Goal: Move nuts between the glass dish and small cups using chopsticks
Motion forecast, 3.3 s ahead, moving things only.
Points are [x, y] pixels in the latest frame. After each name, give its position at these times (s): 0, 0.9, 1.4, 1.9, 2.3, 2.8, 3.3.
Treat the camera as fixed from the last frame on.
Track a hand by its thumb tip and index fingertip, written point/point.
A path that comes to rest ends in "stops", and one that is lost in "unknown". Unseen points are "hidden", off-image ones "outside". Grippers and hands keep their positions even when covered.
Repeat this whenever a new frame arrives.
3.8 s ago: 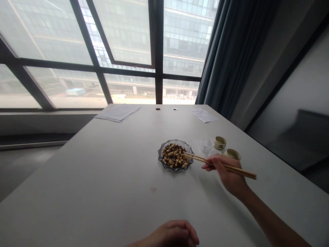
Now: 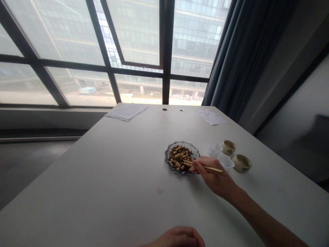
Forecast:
pair of wooden chopsticks: [204, 167] [294, 181] [303, 189] [274, 177] [220, 167] [209, 168] [211, 169]
right hand: [194, 162]/[194, 174] [286, 165]/[272, 167] [294, 176]/[283, 178] [265, 165]/[253, 165] [210, 160]/[205, 165] [200, 166]/[198, 172] [204, 166]/[199, 170]

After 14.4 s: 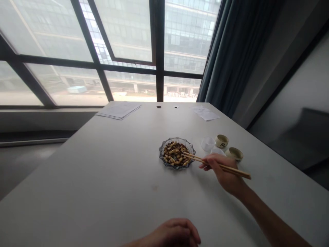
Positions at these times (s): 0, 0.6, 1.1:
pair of wooden chopsticks: [216, 165] [197, 161] [205, 160]
right hand: [208, 159]/[202, 163] [190, 157]/[185, 161] [200, 153]/[196, 156]

